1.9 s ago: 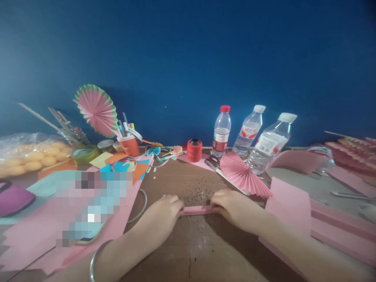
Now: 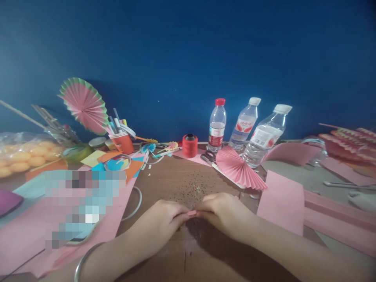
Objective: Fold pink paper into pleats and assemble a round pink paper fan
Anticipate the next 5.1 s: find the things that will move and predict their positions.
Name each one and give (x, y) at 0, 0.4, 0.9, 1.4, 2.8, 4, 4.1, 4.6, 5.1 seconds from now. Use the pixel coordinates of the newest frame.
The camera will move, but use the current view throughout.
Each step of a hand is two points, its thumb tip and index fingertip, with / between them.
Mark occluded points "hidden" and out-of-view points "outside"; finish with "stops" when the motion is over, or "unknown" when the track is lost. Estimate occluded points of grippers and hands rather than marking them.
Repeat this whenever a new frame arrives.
pleated pink paper strip: (192, 213) (193, 217) (193, 220) (193, 219) (200, 204) (193, 198) (190, 202) (181, 217) (175, 181)
left hand: (195, 211)/(186, 230) (193, 213)/(184, 233) (183, 217)/(180, 237) (184, 217)/(178, 238) (180, 207)/(175, 222) (173, 200)/(180, 209) (175, 205)/(184, 211) (158, 224)/(162, 231) (147, 208)/(153, 207)
right hand: (197, 212)/(200, 220) (198, 216)/(207, 227) (202, 213)/(206, 222) (204, 214)/(214, 225) (225, 199)/(231, 197) (217, 192)/(220, 190) (195, 202)/(200, 194) (209, 210)/(214, 212) (263, 168)/(254, 188)

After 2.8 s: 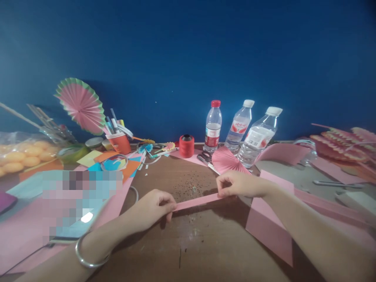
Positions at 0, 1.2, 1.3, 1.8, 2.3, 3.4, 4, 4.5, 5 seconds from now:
pleated pink paper strip: (196, 202) (188, 196) (185, 201) (176, 214) (171, 180) (183, 233) (176, 217) (177, 208) (178, 202)
left hand: (176, 205)/(171, 221) (169, 199)/(176, 208) (171, 203)/(180, 210) (153, 220)/(158, 228) (143, 206)/(149, 205) (184, 241)/(191, 240) (168, 222)/(170, 223) (171, 210)/(172, 201) (182, 219)/(184, 203)
right hand: (219, 197)/(225, 196) (212, 191)/(215, 189) (190, 200)/(196, 193) (203, 207)/(208, 210) (254, 167)/(246, 186) (185, 209)/(190, 217) (184, 215)/(183, 212) (178, 209)/(184, 226) (182, 211)/(182, 199)

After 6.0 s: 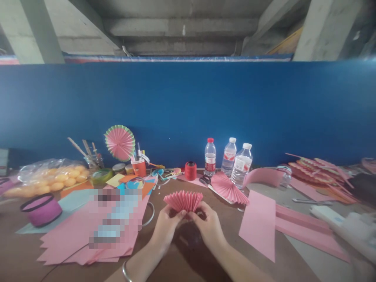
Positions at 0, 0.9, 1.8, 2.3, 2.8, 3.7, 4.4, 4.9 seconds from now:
pleated pink paper strip: (185, 201) (184, 203) (183, 203) (180, 207) (182, 207) (181, 206) (192, 205) (194, 198)
left hand: (187, 209)/(185, 207) (189, 213)/(187, 210) (191, 215)/(188, 211) (190, 212)/(188, 206) (183, 209)/(183, 203) (179, 209)/(182, 199) (190, 210)/(190, 205) (196, 201)/(196, 201)
right hand: (191, 212)/(190, 210) (191, 213)/(191, 212) (190, 218)/(190, 216) (189, 218)/(188, 217) (187, 224)/(188, 210) (192, 215)/(190, 213) (194, 206)/(193, 205) (197, 195)/(196, 196)

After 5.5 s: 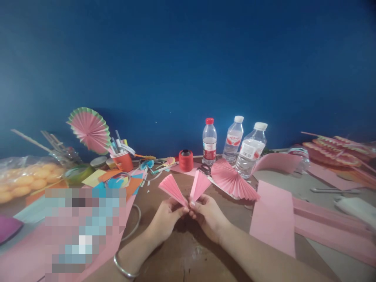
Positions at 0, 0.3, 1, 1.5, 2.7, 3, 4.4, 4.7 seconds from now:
pleated pink paper strip: (189, 201) (189, 201) (186, 202) (187, 189) (186, 190) (187, 190) (189, 192) (197, 196)
left hand: (190, 209)/(190, 212) (193, 211)/(193, 214) (184, 201)/(183, 200) (185, 204)/(185, 202) (189, 207)/(188, 205) (189, 209)/(186, 207) (186, 211)/(181, 194) (189, 221)/(192, 210)
right hand: (189, 205)/(189, 202) (189, 206)/(189, 202) (192, 201)/(190, 200) (186, 208)/(186, 206) (188, 207)/(188, 209) (188, 207)/(187, 210) (186, 212)/(189, 212) (186, 217)/(185, 210)

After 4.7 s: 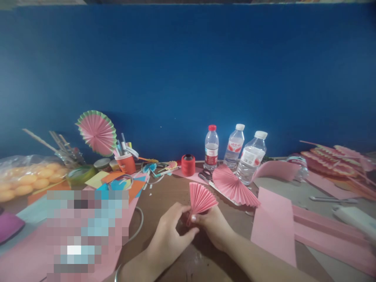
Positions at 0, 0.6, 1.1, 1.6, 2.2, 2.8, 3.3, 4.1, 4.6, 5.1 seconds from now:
pleated pink paper strip: (200, 200) (197, 211) (197, 212) (197, 220) (194, 209) (195, 208) (193, 210) (195, 214) (188, 200) (185, 202)
left hand: (192, 224)/(196, 213) (193, 223)/(195, 221) (200, 221)/(193, 218) (198, 221)/(194, 222) (189, 208)/(187, 213) (188, 212)/(190, 211) (186, 213)/(186, 217) (192, 224)/(181, 225) (182, 203)/(179, 196) (182, 202)/(180, 204)
right hand: (190, 220)/(189, 213) (205, 206)/(204, 201) (202, 208)/(200, 205) (203, 210)/(203, 210) (199, 212)/(203, 209) (201, 210)/(212, 212) (203, 212)/(210, 212) (206, 213)/(213, 210) (201, 205)/(208, 212) (201, 207)/(204, 218)

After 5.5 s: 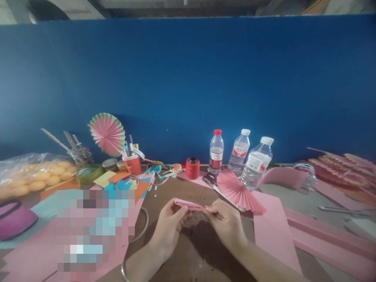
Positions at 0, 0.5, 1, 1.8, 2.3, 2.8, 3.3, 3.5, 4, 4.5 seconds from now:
pleated pink paper strip: (190, 205) (191, 204) (186, 209) (187, 213) (187, 211) (188, 211) (190, 212) (191, 213) (196, 208) (198, 211)
left hand: (189, 206)/(188, 205) (188, 206)/(188, 203) (184, 209)/(182, 207) (180, 206)/(183, 205) (180, 200)/(185, 203) (182, 205)/(185, 204) (181, 211)/(185, 211) (179, 213)/(184, 205) (191, 216)/(191, 208) (189, 213)/(186, 220)
right hand: (206, 211)/(208, 217) (203, 209)/(209, 216) (200, 216)/(206, 223) (202, 225)/(207, 238) (202, 224)/(207, 240) (204, 217)/(207, 232) (204, 212)/(207, 222) (203, 214)/(209, 224) (208, 209)/(215, 211) (209, 211)/(216, 213)

